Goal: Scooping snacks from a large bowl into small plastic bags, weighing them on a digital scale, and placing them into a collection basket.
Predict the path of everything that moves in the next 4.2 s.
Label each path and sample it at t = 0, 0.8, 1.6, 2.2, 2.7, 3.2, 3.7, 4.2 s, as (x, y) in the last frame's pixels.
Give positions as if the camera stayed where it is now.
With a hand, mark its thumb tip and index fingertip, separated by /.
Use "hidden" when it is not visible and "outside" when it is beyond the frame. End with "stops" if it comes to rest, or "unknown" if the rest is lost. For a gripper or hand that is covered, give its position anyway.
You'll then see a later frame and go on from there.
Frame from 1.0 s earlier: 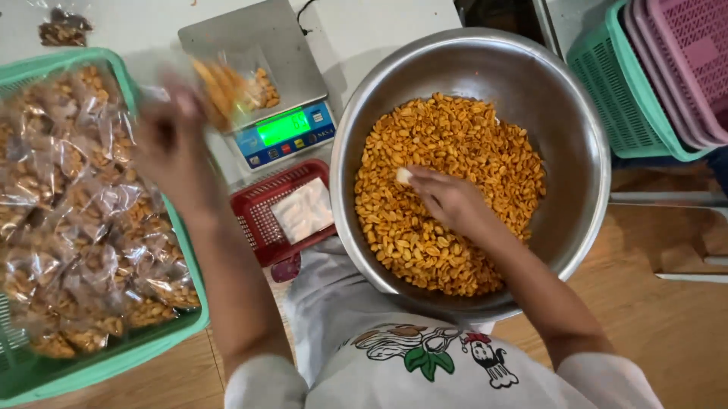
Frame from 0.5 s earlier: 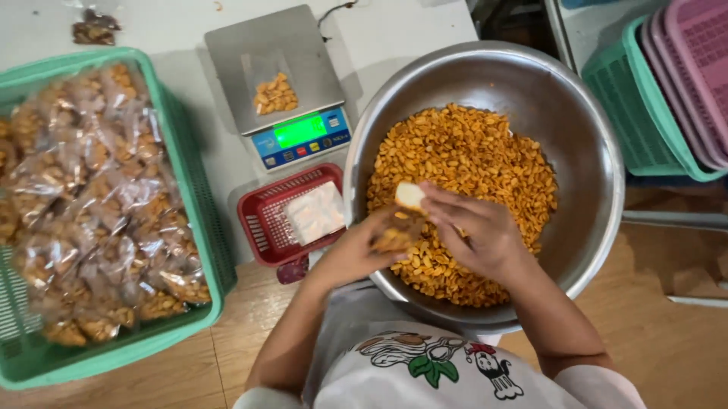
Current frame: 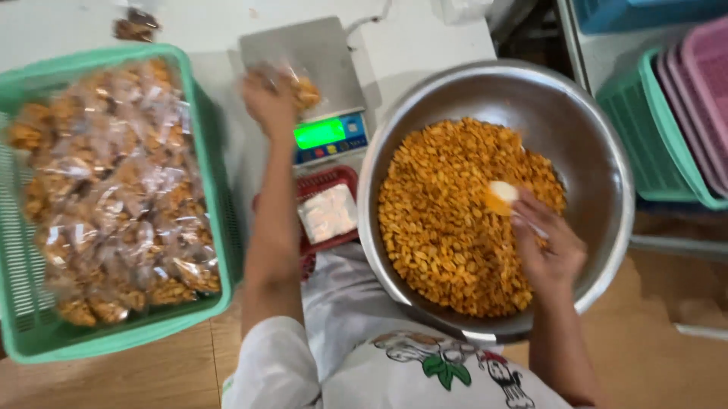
small white plastic scoop: (502, 195) (427, 208) (523, 194) (394, 157) (445, 219) (458, 211) (451, 173) (451, 201)
small clear plastic snack bag: (296, 91) (400, 247) (169, 76) hidden hidden hidden hidden hidden
small clear plastic snack bag: hidden hidden hidden hidden (314, 192) (425, 245) (414, 212) (427, 225)
left hand: (277, 78)/(255, 71) (404, 264)/(410, 211) (171, 83)/(157, 81) (304, 205)/(300, 191) (307, 205)/(296, 196) (430, 248)/(433, 237) (429, 235)/(426, 203) (453, 248)/(443, 203)
right hand: (509, 219)/(510, 209) (453, 221)/(442, 209) (540, 214)/(543, 201) (413, 169)/(404, 166) (452, 210)/(447, 207) (483, 210)/(477, 198) (467, 199)/(459, 193) (471, 224)/(464, 212)

